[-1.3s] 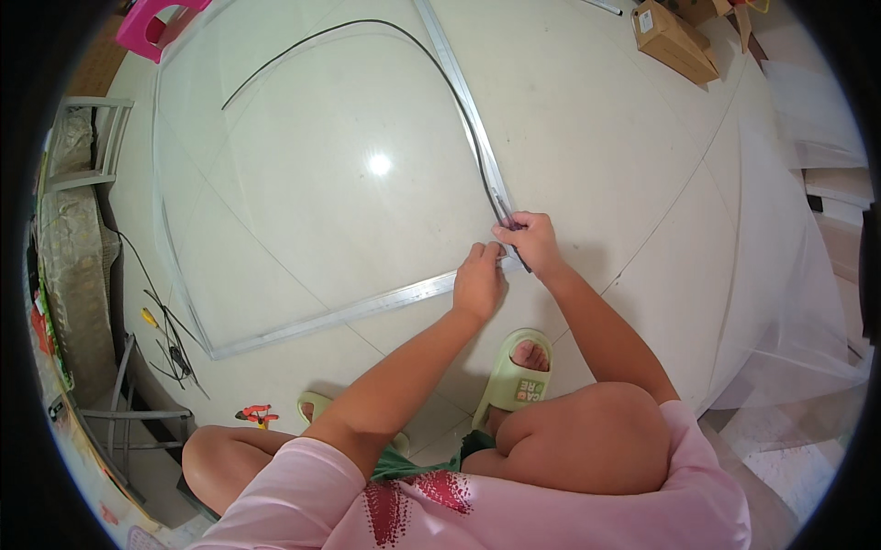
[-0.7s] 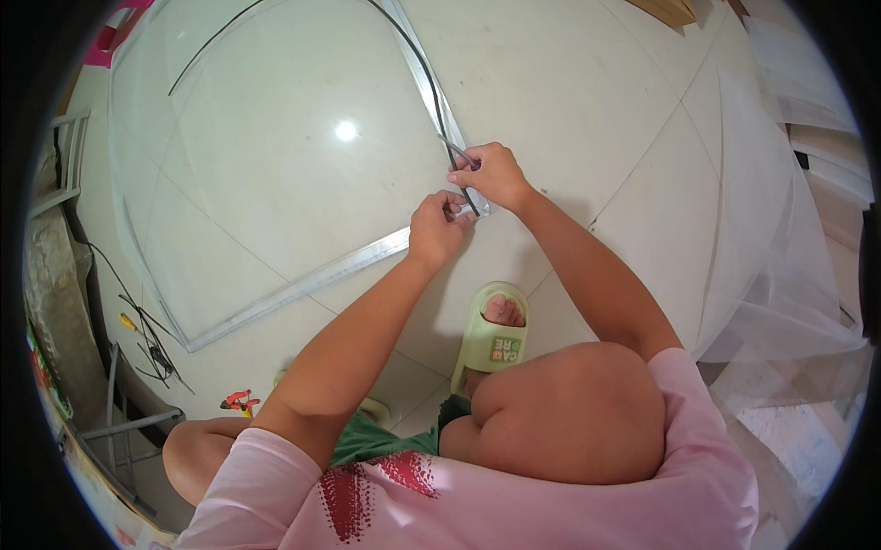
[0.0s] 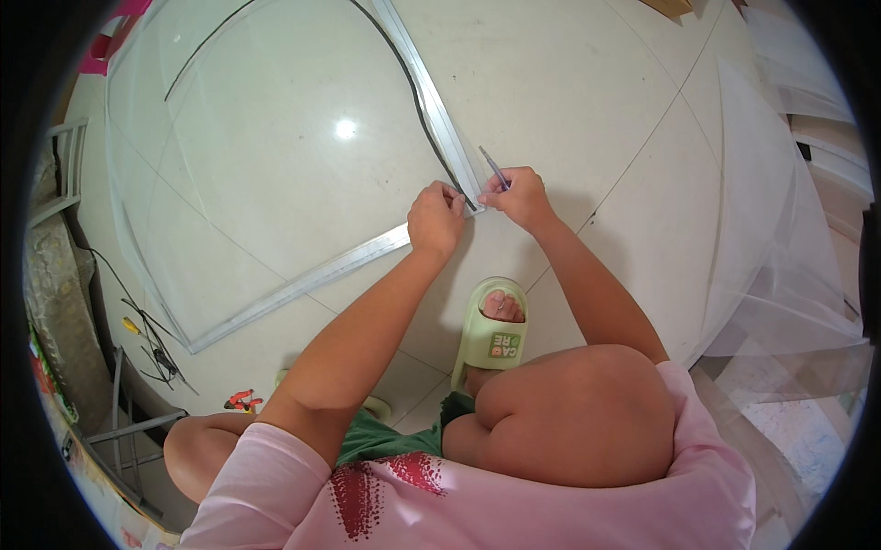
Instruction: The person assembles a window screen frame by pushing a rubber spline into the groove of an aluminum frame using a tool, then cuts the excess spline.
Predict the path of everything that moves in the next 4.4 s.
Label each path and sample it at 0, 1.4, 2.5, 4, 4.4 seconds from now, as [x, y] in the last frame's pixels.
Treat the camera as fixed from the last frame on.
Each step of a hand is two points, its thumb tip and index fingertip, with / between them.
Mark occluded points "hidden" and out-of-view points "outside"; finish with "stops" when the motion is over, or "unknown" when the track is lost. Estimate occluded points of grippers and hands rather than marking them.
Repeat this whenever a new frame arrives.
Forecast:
black rubber spline: [372, 18] [377, 5] [383, 12] [389, 18] [392, 18]
purple-handled metal tool: [500, 176] [480, 184] [489, 181] stops
left hand: [461, 198]/[452, 202] [449, 195]/[445, 192] [449, 187]/[445, 185] [455, 193]/[451, 201] [455, 189]/[455, 199]
right hand: [481, 200]/[488, 195] [465, 200]/[469, 196] stops

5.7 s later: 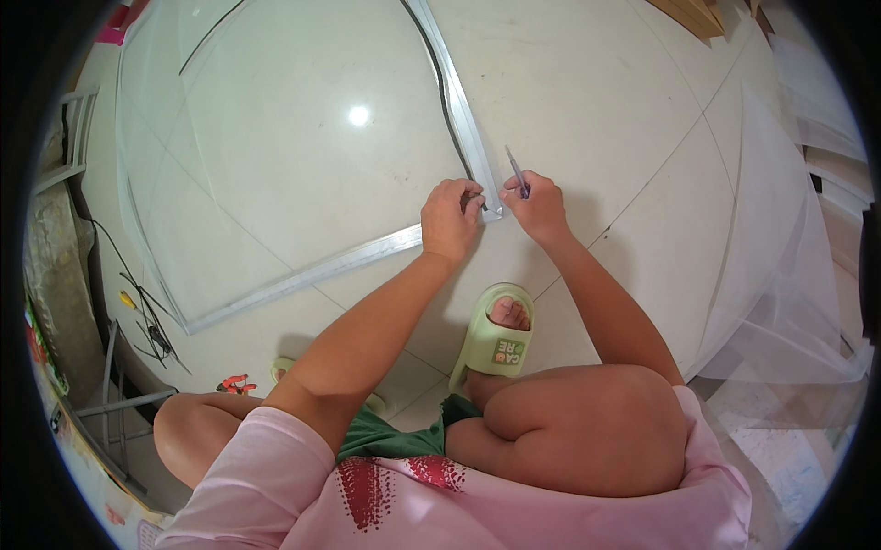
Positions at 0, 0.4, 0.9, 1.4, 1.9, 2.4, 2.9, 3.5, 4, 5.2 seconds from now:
black rubber spline: [412, 12] [416, 12] [417, 13] [418, 13] [420, 13] [425, 18] [421, 14] [413, 17] outside [430, 19]
purple-handled metal tool: [522, 183] [524, 183] [523, 183] [521, 185] [526, 186] [511, 202] [505, 203] [499, 203] [516, 208] [500, 203]
right hand: [503, 191]/[511, 189] [503, 197]/[512, 197] [501, 197]/[512, 198] [502, 197]/[513, 198] [510, 197]/[517, 200] [516, 204]/[530, 214] unknown

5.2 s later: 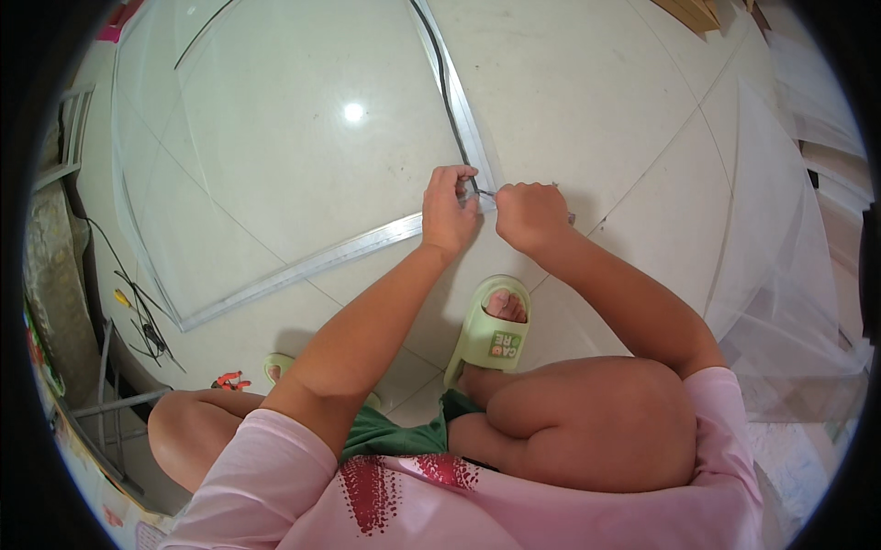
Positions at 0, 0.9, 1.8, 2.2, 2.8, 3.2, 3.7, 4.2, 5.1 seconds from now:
black rubber spline: [418, 12] outside outside outside stops
purple-handled metal tool: [490, 194] [473, 222] [460, 198] [452, 196] [460, 194] stops
left hand: [474, 200]/[471, 174] [472, 186]/[474, 170] [473, 174]/[478, 166] stops
right hand: [505, 207]/[512, 211] [473, 211]/[464, 229] [458, 199]/[432, 206] [451, 196]/[424, 201] [457, 193]/[432, 193] [463, 193]/[440, 197] [459, 196]/[436, 196] [458, 193]/[437, 199] [461, 198]/[436, 205]

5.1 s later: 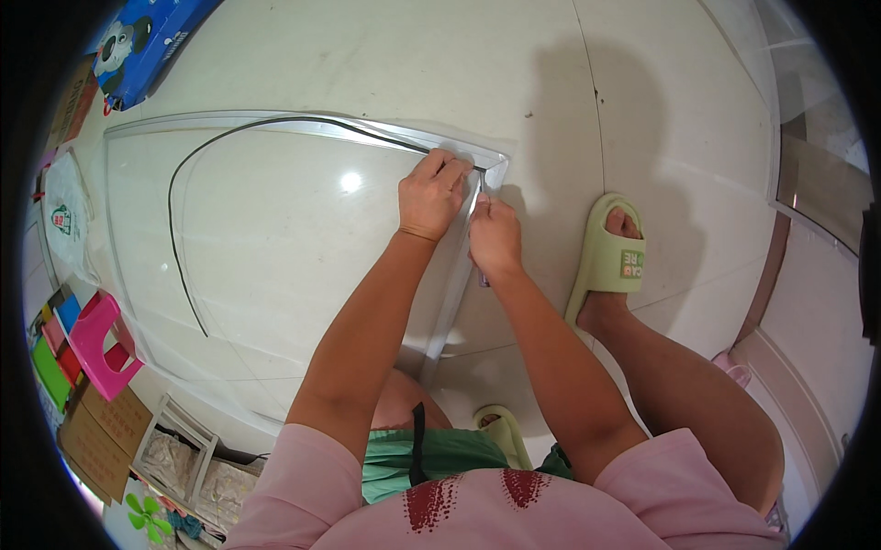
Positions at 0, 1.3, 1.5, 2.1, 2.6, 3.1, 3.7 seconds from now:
left hand: [461, 173]/[469, 167] [452, 168]/[450, 163] stops

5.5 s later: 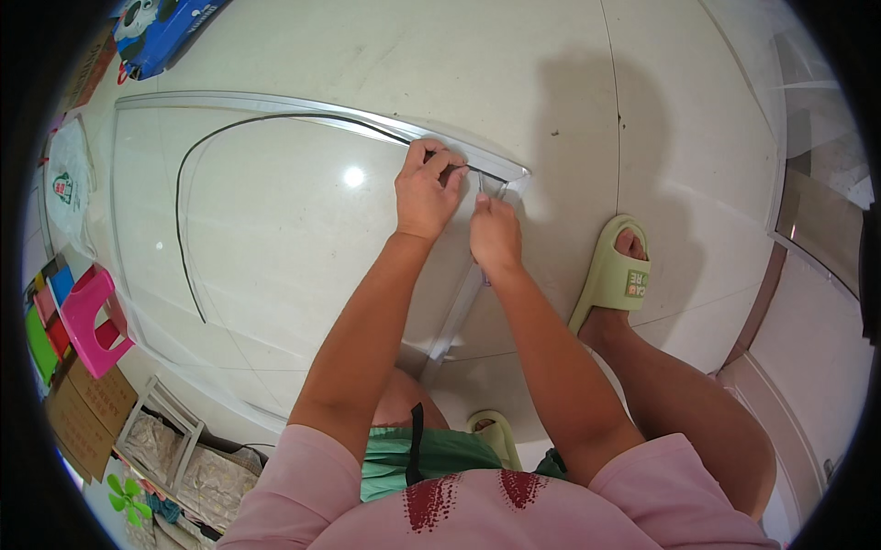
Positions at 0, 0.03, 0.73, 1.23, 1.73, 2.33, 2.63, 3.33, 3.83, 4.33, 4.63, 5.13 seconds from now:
purple-handled metal tool: [482, 190] [483, 189] [471, 185] [471, 181] [469, 181] [465, 180] [464, 181] [458, 178] [461, 179] [457, 174] [456, 173] [445, 169]
left hand: [465, 170]/[462, 162] [464, 170]/[462, 161] [451, 166]/[449, 156] [452, 164]/[450, 154] [442, 161]/[445, 155] stops

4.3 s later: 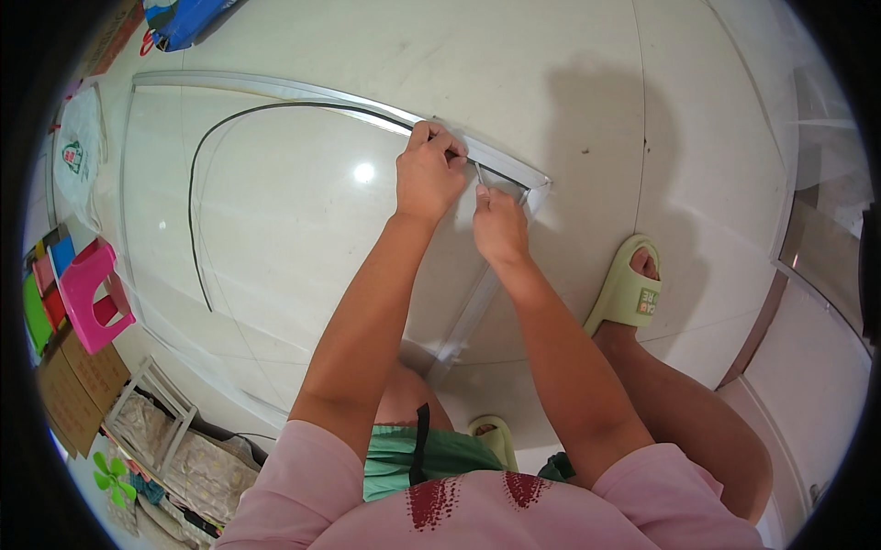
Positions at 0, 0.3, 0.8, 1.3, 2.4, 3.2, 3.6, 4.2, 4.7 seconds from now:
purple-handled metal tool: [482, 181] [481, 180] [471, 175] [475, 177] hidden [466, 169] [458, 165] [470, 168] [546, 199]
left hand: [457, 160]/[459, 156] [455, 158]/[459, 153] [445, 156]/[449, 151] [447, 157]/[451, 153] [440, 153]/[444, 148] [431, 150]/[431, 143] [429, 150]/[432, 145] [432, 163]/[427, 141] [486, 229]/[472, 198]

